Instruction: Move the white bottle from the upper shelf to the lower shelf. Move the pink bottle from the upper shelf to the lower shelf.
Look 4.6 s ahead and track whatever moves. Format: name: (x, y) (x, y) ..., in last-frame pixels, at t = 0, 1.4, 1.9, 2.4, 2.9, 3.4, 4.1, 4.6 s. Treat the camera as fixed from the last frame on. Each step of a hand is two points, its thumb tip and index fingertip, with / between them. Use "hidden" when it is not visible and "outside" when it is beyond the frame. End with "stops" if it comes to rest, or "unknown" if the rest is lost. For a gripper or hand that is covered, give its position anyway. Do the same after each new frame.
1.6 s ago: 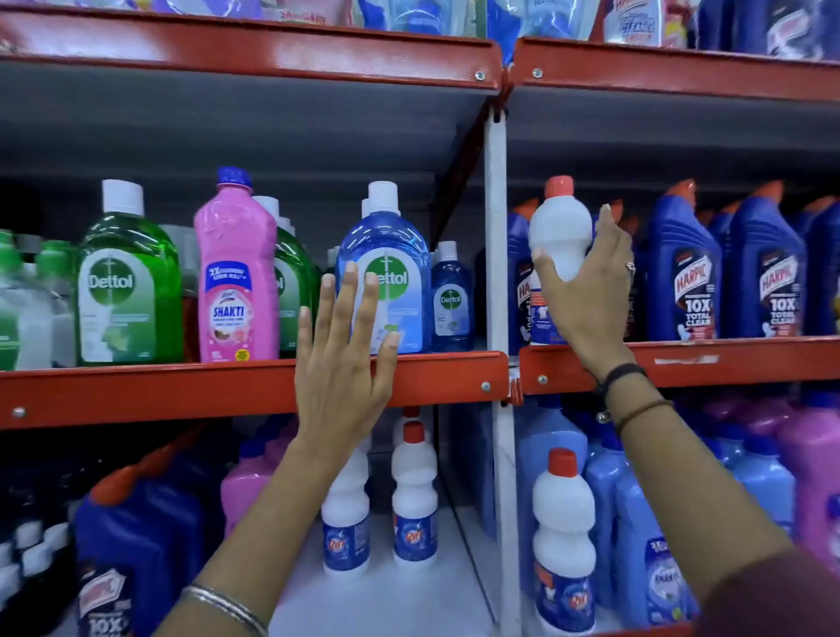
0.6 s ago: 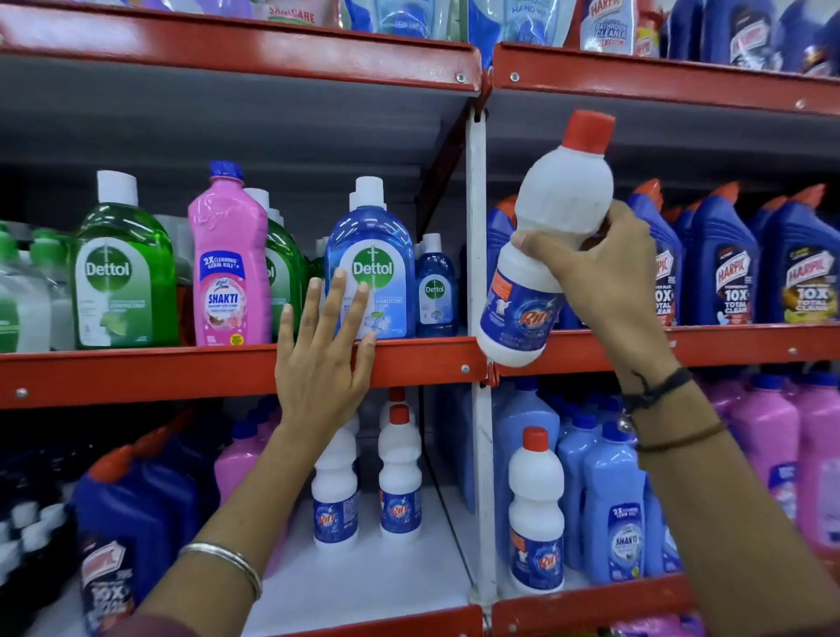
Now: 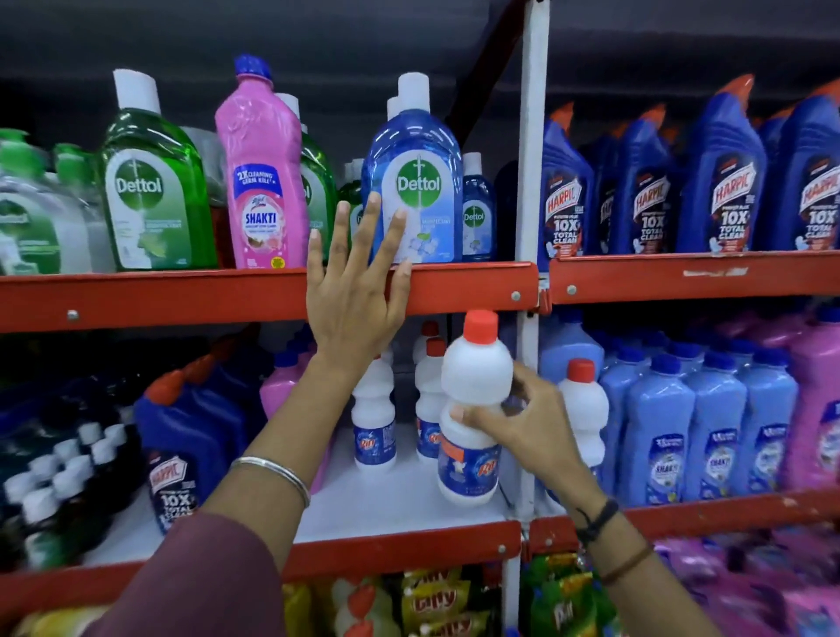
white bottle with red cap: (474, 407) (441, 431) stops
white bottle with red cap: (580, 426) (580, 426) (573, 446) (486, 443) (364, 435) (366, 438) stops
left hand: (401, 258)/(391, 209) (400, 258)/(392, 209) (386, 280)/(380, 230) (283, 286)/(268, 232) (262, 286)/(253, 237) (261, 284)/(249, 234) (192, 275)/(164, 214) (179, 274)/(164, 221)
right hand: (459, 412)/(474, 359) (575, 432)/(608, 405) (546, 447)/(586, 410) (463, 438)/(512, 398) (343, 433)/(383, 400) (343, 432)/(385, 409) (269, 278)/(304, 249) (239, 200)/(280, 184)

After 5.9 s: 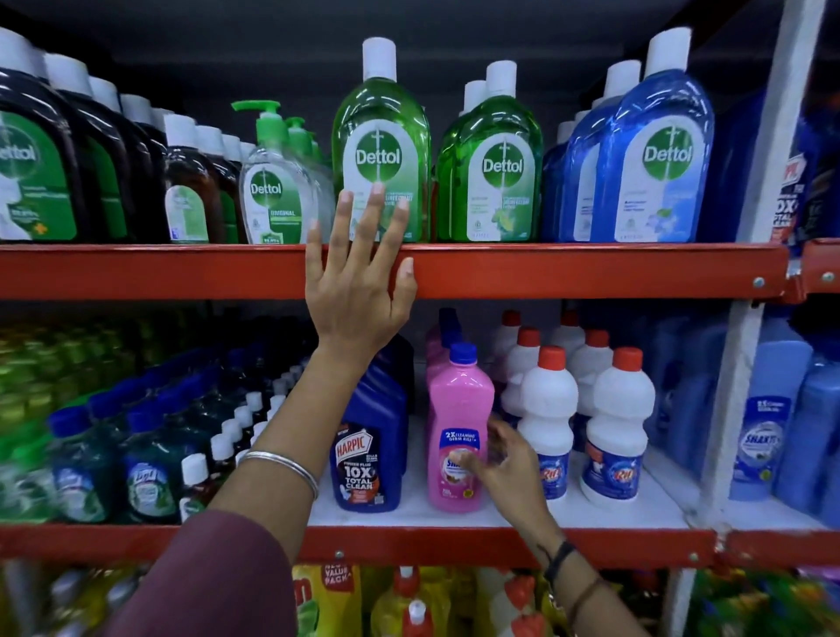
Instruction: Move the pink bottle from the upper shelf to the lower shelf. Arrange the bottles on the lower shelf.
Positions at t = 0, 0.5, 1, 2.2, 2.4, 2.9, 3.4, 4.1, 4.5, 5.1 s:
left hand: (404, 250)/(396, 199) (402, 251)/(396, 200) (430, 292)/(430, 243) (594, 435)/(604, 414) (606, 442)/(607, 422) (520, 441)/(512, 421) (515, 450)/(519, 427) (442, 449)/(429, 405) (424, 466)/(423, 422) (324, 446)/(324, 402)
right hand: (450, 457)/(468, 422) (449, 456)/(465, 424) (487, 455)/(504, 415) (692, 443)/(647, 429) (698, 450)/(661, 430) (606, 450)/(571, 432) (608, 459)/(577, 440) (507, 445)/(480, 431) (497, 459)/(485, 431) (412, 445)/(397, 430)

